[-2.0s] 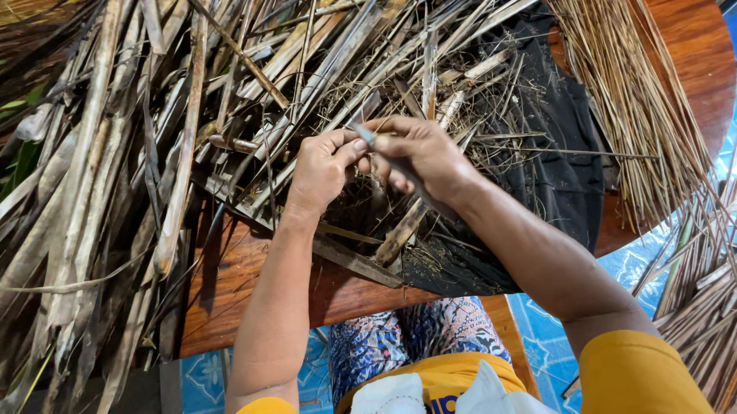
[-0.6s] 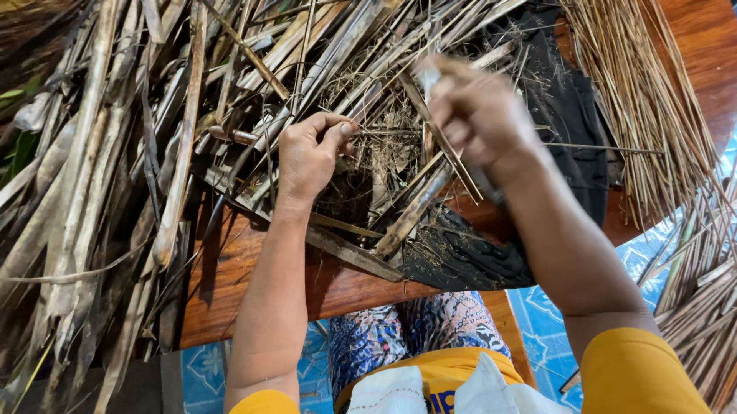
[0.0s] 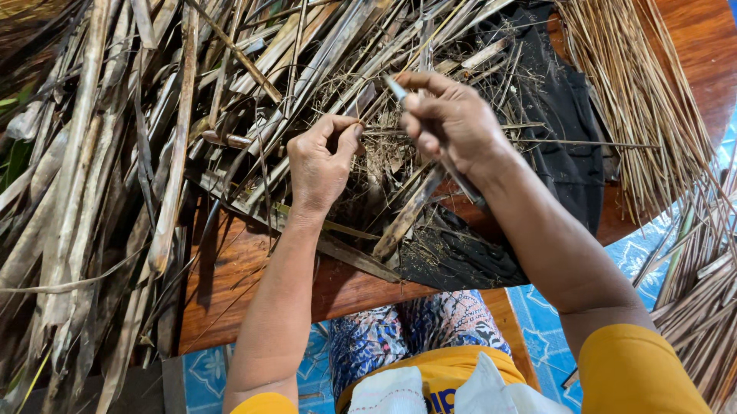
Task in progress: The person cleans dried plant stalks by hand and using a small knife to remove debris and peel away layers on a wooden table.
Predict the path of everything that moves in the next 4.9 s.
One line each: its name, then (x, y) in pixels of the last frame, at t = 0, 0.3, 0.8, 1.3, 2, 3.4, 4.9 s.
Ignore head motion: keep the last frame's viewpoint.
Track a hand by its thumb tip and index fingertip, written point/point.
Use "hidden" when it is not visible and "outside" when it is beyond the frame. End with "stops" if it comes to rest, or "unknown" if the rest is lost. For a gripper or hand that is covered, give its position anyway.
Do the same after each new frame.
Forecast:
knife with black handle: (447, 161) (465, 147) (449, 153) (432, 170) (449, 154) (414, 179) (503, 134)
thin palm midrib stick: (374, 109) (382, 109) (379, 110) (373, 111) (373, 110) (357, 116) (363, 112)
left hand: (358, 125)/(361, 127) (364, 127)/(366, 134) (362, 129)/(365, 132) (359, 129)/(365, 132) (359, 129)/(365, 132) (349, 131)/(359, 129) (316, 100)/(320, 103)
right hand: (414, 98)/(398, 82) (435, 81)/(427, 61) (427, 88)/(402, 83) (401, 116)/(382, 100) (425, 94)/(410, 76) (382, 133)/(365, 119) (484, 50)/(466, 39)

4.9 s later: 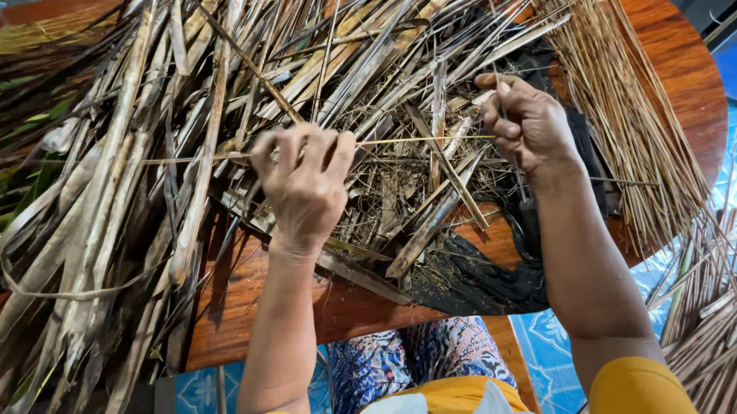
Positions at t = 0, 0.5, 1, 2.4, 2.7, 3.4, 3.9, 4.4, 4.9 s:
knife with black handle: (516, 167) (454, 200) (447, 205) (464, 186) (451, 198) (443, 197) (481, 180) (448, 200) (500, 173)
thin palm midrib stick: (386, 141) (344, 151) (351, 143) (395, 123) (407, 125) (397, 143) (396, 151) (391, 153) (379, 145)
left hand: (345, 129)/(349, 132) (313, 110)/(307, 128) (331, 136)/(277, 104) (393, 169)/(396, 154) (401, 176)/(405, 163) (395, 167)/(396, 159) (397, 181)/(394, 173) (395, 178)/(393, 171) (357, 167)/(360, 162)
right hand: (499, 91)/(482, 80) (412, 181)/(399, 154) (402, 187)/(394, 156) (446, 137)/(424, 106) (425, 154)/(400, 126) (421, 153)/(398, 136) (466, 120)/(447, 97) (425, 155)/(404, 142) (492, 99)/(472, 78)

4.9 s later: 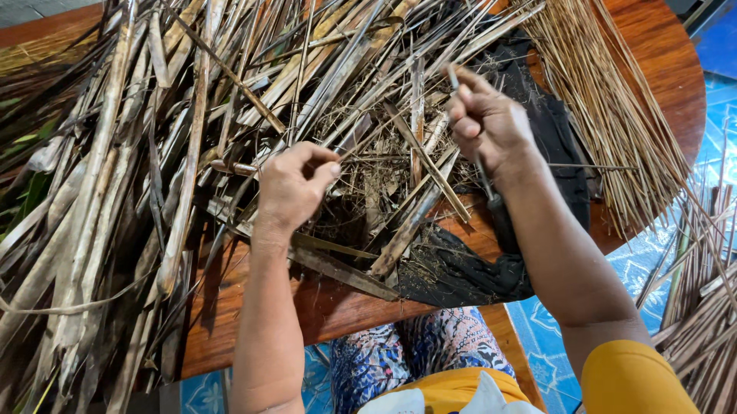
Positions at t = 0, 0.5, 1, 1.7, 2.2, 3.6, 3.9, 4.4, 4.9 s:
knife with black handle: (479, 164) (458, 168) (438, 189) (449, 176) (446, 197) (446, 197) (446, 197) (443, 186) (440, 188)
thin palm midrib stick: (357, 144) (354, 138) (362, 138) (312, 157) (425, 120) (639, 120) hidden hidden hidden
left hand: (337, 167)/(339, 162) (346, 168)/(351, 166) (350, 162)/(357, 162) (293, 134)/(297, 129) (365, 152)/(361, 136) (302, 132)/(285, 114) (261, 140)/(261, 128) (274, 141)/(270, 139) (291, 146)/(290, 139)
right hand: (464, 92)/(443, 72) (438, 112)/(425, 93) (414, 130)/(399, 112) (430, 110)/(423, 88) (487, 74)/(476, 78) (676, 142)/(658, 119) (641, 156)/(652, 126) (409, 147)/(419, 137) (413, 159)/(409, 130)

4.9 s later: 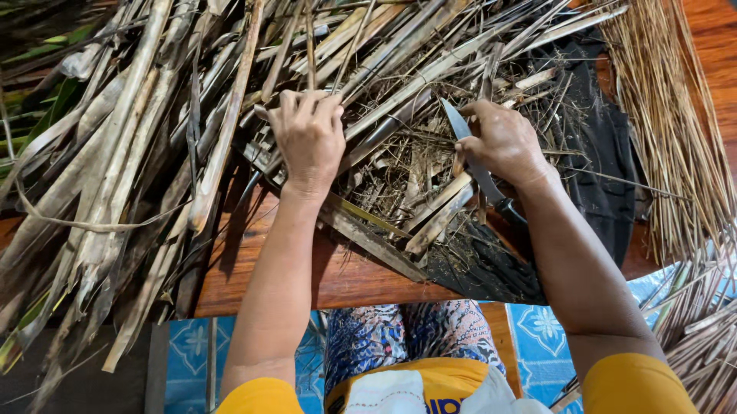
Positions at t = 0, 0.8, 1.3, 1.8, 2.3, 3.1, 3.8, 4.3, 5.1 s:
flat grey dried leaf strip: (357, 235) (357, 235) (357, 235) (357, 235) (357, 235) (357, 235) (357, 235) (381, 267) hidden
pile of stripped leaf scraps: (403, 67) (403, 67) (403, 67) (403, 67) (403, 67) (403, 67) (407, 77) (404, 89) (404, 89)
left hand: (341, 107)/(342, 100) (312, 102)/(314, 84) (309, 97)/(315, 82) (286, 93)/(289, 77) (312, 65)/(312, 60) (350, 63)/(346, 39) (363, 103)/(351, 83) (364, 253)/(386, 238) unknown
right hand: (462, 145)/(463, 115) (455, 155)/(460, 131) stops

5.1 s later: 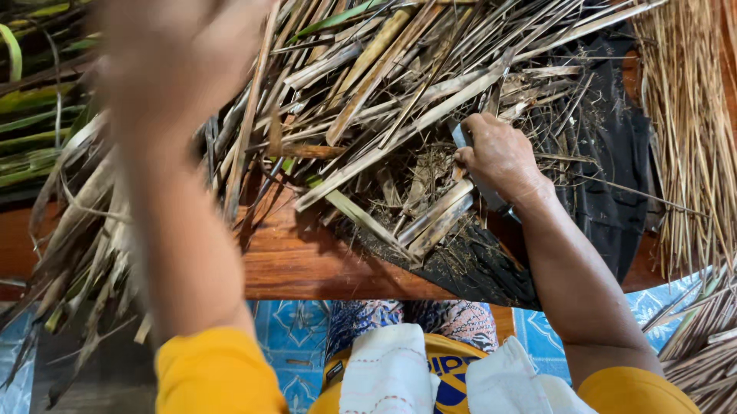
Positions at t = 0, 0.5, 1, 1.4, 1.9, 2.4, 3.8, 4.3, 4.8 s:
knife with black handle: (489, 193) (493, 194) (502, 178) (535, 143) (529, 148) (514, 157) (628, 147) (579, 144) (514, 156)
long brown dried palm leaf: hidden hidden hidden hidden hidden hidden hidden (270, 32) (267, 61)
pile of stripped leaf scraps: (415, 86) (426, 83) (399, 94) (420, 101) (436, 90) (416, 110) (386, 122) stops
right hand: (458, 151)/(468, 133) (462, 149)/(467, 137) (485, 125)/(499, 98) (576, 86)/(590, 55) (546, 87)/(541, 81) (512, 106)/(502, 92) (558, 83)/(564, 81) (502, 86)/(505, 88) (438, 122)/(434, 111)

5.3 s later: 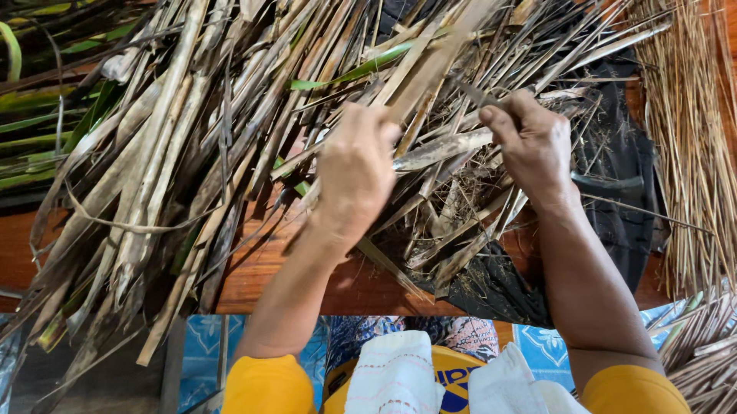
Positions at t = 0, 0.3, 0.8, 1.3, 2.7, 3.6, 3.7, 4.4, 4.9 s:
knife with black handle: (550, 161) (561, 171) (559, 168) (614, 181) (547, 174) (472, 214) (471, 213) (486, 215) (478, 214)
long brown dried palm leaf: (420, 80) (446, 93) (438, 95) (422, 88) (394, 95) (437, 120) (435, 121) (447, 126) (460, 126)
pile of stripped leaf scraps: (443, 127) (443, 127) (443, 127) (443, 127) (457, 112) (425, 101) stops
left hand: (388, 124)/(387, 119) (421, 135)/(428, 133) (421, 134)/(421, 126) (411, 127)/(410, 120) (384, 116)/(386, 111) (423, 185)/(417, 166) (421, 180)/(417, 174) (414, 193)/(418, 189) (420, 195)/(425, 182)
right hand: (489, 110)/(492, 121) (509, 104)/(502, 97) (494, 104)/(492, 105) (494, 150)/(504, 145) (464, 138)/(478, 137) (429, 180)/(406, 154) (427, 176)/(407, 152) (441, 199)/(413, 167) (431, 193)/(409, 165)

